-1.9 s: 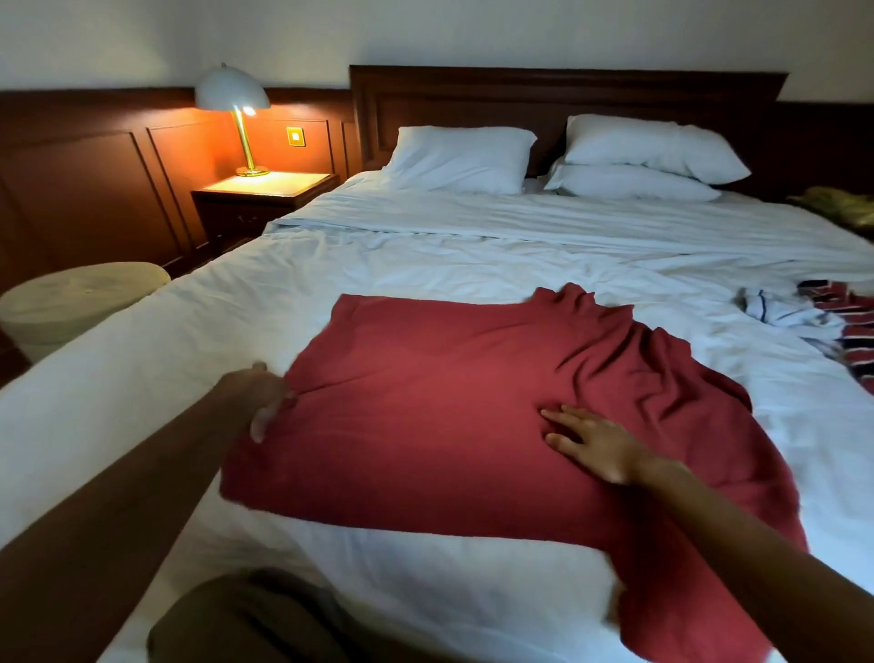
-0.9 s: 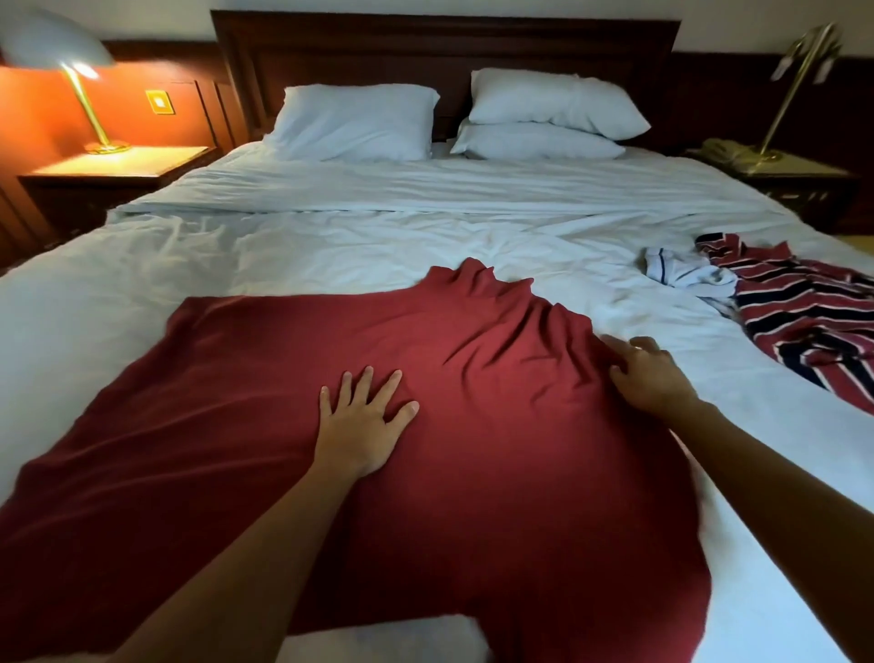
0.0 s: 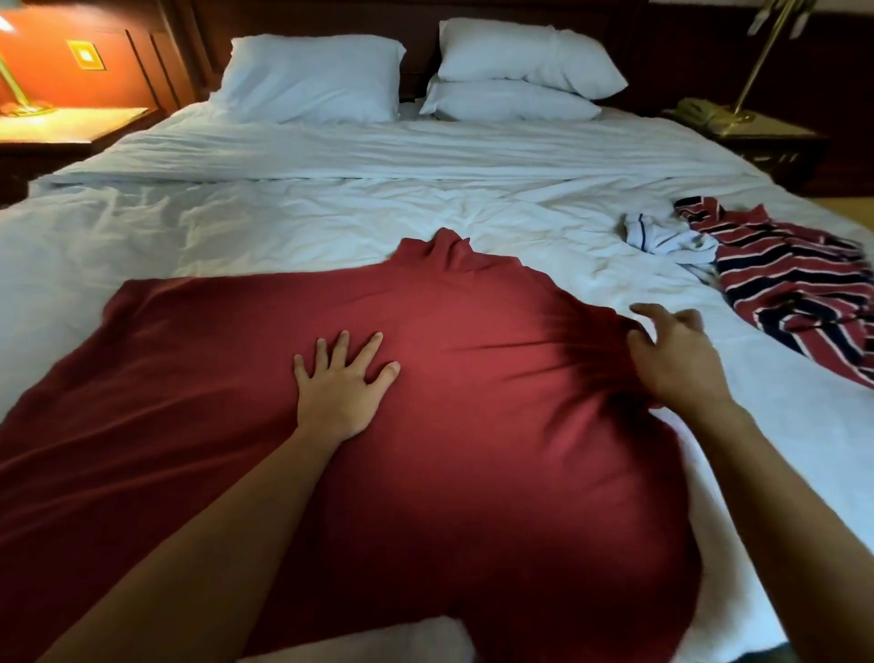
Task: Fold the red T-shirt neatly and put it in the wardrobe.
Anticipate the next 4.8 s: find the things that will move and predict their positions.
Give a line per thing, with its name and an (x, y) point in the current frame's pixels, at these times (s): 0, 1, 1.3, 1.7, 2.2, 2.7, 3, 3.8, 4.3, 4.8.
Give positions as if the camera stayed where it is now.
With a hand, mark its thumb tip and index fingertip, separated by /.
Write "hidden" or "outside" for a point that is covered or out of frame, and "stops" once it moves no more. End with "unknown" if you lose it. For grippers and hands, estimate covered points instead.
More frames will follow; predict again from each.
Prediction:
red T-shirt: (396, 410) (363, 435) (361, 442) (361, 428) (370, 382) (365, 370) (360, 366) (365, 366) (369, 362) (352, 358)
left hand: (396, 366)/(377, 331) (379, 417)/(369, 378) (377, 436)/(374, 396) (319, 423)/(293, 382) (322, 329)/(307, 296) (310, 289)/(299, 259) (308, 288)/(299, 261) (309, 289)/(298, 259) (311, 291)/(300, 261) (285, 290)/(280, 255)
right hand: (628, 333)/(628, 307) (573, 522)/(579, 443) (585, 592)/(549, 486) (520, 447)/(520, 409) (436, 293)/(444, 268) (403, 227)/(411, 238) (423, 226)/(423, 219) (447, 229)/(458, 212) (441, 234)/(443, 217) (382, 251)/(396, 226)

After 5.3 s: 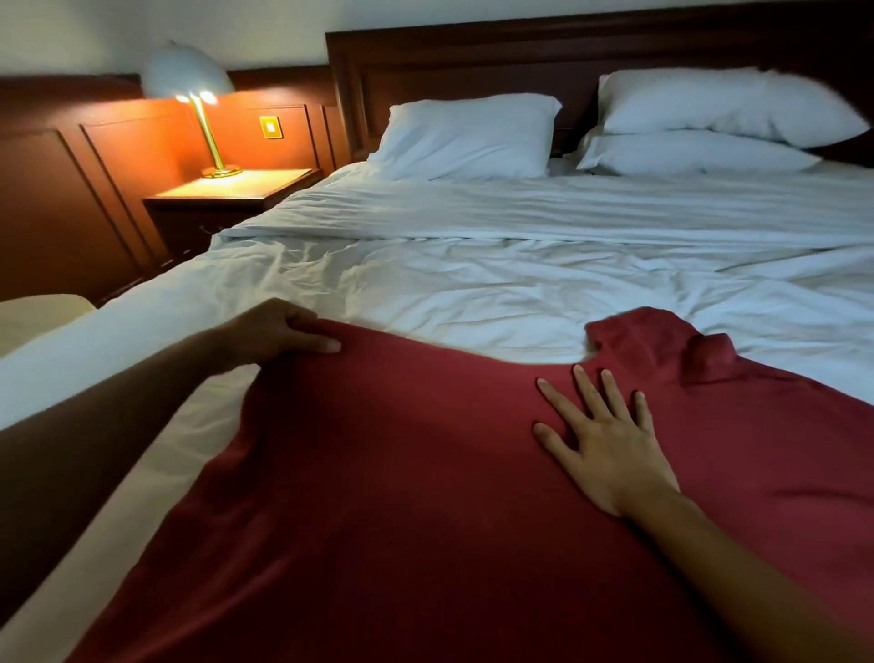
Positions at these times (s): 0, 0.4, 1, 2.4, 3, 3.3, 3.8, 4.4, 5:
red T-shirt: (512, 499) (507, 501) (518, 513) outside outside outside outside (623, 593) (626, 579)
left hand: (339, 348)/(316, 349) (333, 354)/(304, 339) (454, 465)/(449, 404) outside outside outside outside (201, 587)/(191, 561) (217, 560)/(196, 522)

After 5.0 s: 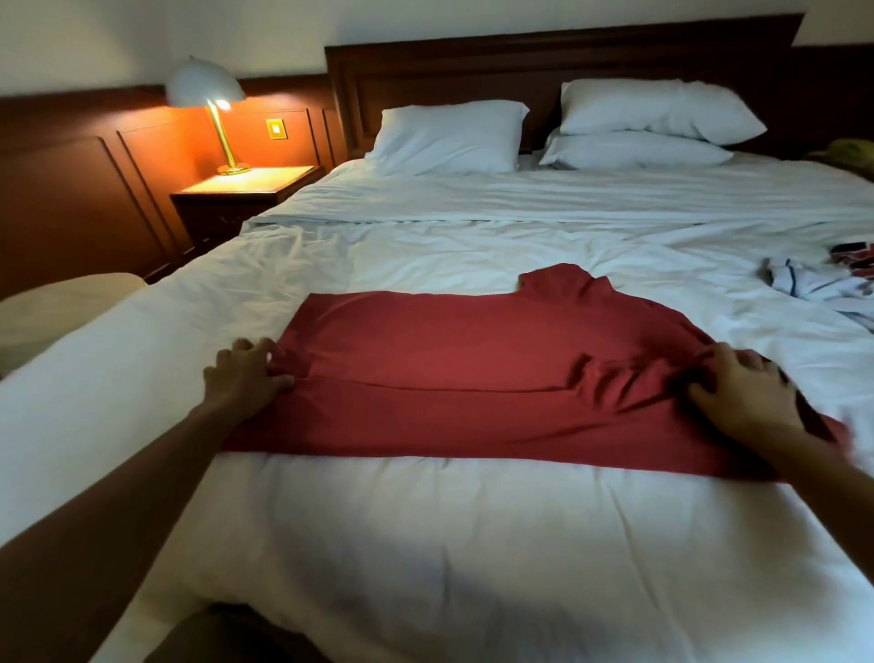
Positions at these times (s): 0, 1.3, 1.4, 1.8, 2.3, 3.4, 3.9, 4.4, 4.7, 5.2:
red T-shirt: (505, 379) (504, 380) (503, 383) (507, 380) (505, 378) (523, 376) (507, 380) stops
left hand: (297, 382)/(283, 367) (424, 433)/(424, 381) (452, 475)/(447, 410) (348, 414)/(336, 380) (627, 383)/(581, 369) (601, 403)/(615, 376) (601, 398)/(581, 378) (606, 429)/(601, 399) (615, 451)/(613, 431) (617, 431)/(624, 407)
right hand: (690, 392)/(706, 365) (500, 434)/(502, 388) (505, 447)/(501, 402) (657, 438)/(646, 406) (664, 386)/(680, 381) (727, 396)/(694, 346) (681, 414)/(677, 390) (693, 432)/(688, 383) (708, 435)/(687, 405) (671, 416)/(663, 385)

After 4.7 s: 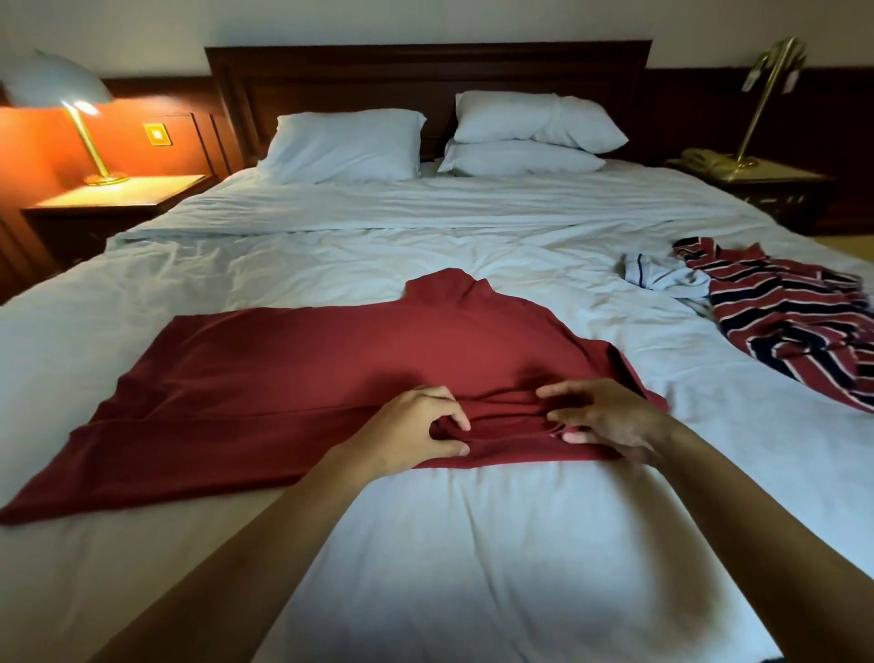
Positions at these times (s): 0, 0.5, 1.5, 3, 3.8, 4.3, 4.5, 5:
red T-shirt: (369, 390) (370, 388) (366, 387) (372, 417) (362, 408) (360, 407) (354, 407) (373, 409)
left hand: (471, 449)/(470, 430) (474, 429)/(483, 404) (206, 436)/(217, 400) (291, 326)/(288, 306) (196, 377)/(217, 366) (310, 398)/(318, 370) (425, 405)/(432, 373) (460, 358)/(461, 345)
right hand: (551, 422)/(536, 396) (518, 409)/(517, 380) (521, 425)/(535, 393) (397, 312)/(403, 299) (513, 361)/(488, 358) (489, 367)/(481, 372) (507, 396)/(501, 383) (491, 290)/(490, 292)

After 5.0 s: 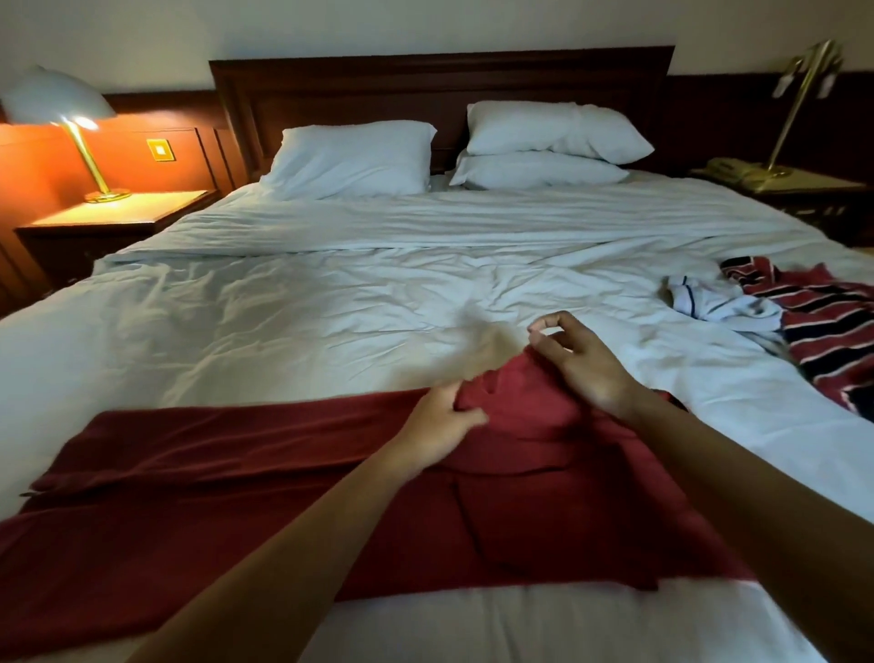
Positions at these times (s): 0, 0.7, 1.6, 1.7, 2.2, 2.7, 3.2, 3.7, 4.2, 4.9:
red T-shirt: (382, 485) (382, 489) (386, 489) (388, 488) (388, 486) (387, 485) (381, 485) (358, 488) (361, 486) (376, 492)
left hand: (491, 418)/(491, 399) (459, 373)/(487, 376) (468, 403)/(466, 402) (468, 404)/(466, 397) (460, 400)/(439, 382) (312, 431)/(302, 389) (143, 432)/(133, 416) (125, 408)/(111, 425) (98, 408)/(68, 428) (81, 508)/(90, 455)
right hand: (529, 334)/(528, 336) (534, 386)/(525, 339) (536, 386)/(535, 376) (527, 383)/(528, 362) (538, 398)/(526, 360) (449, 414)/(469, 384) (302, 481)/(349, 430) (222, 514)/(266, 452) (228, 513)/(271, 450) (236, 512)/(266, 458)

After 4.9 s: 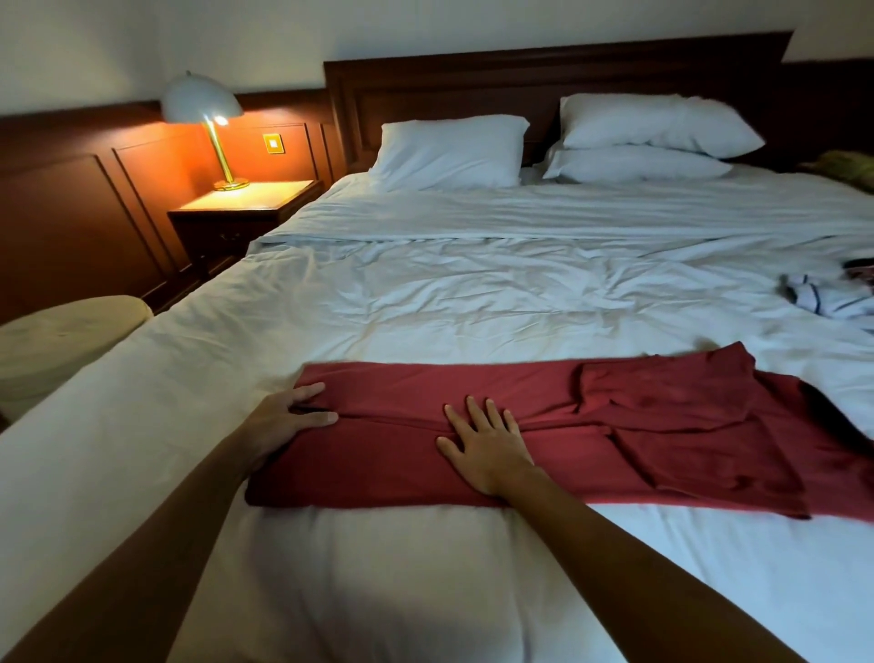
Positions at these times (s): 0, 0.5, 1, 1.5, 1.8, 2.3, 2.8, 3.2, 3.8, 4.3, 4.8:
red T-shirt: (546, 435) (643, 436) (664, 434) (666, 433) (669, 434) (653, 434) (653, 434) (651, 438) (648, 435) (659, 432) (658, 436)
left hand: (338, 422)/(329, 387) (541, 394)/(525, 345) (498, 421)/(485, 390) (505, 426)/(489, 399) (514, 421)/(484, 404) (483, 388)/(473, 365) (517, 381)/(501, 353) (509, 389)/(482, 361) (500, 382)/(486, 365) (526, 400)/(514, 380) (552, 421)/(532, 387)
right hand: (439, 439)/(449, 403) (620, 413)/(617, 377) (590, 430)/(591, 413) (600, 456)/(595, 418) (594, 427)/(601, 401) (556, 369)/(555, 352) (547, 357)/(548, 352) (579, 355)/(575, 353) (534, 379)/(537, 356) (564, 415)/(565, 389) (778, 387)/(825, 386)

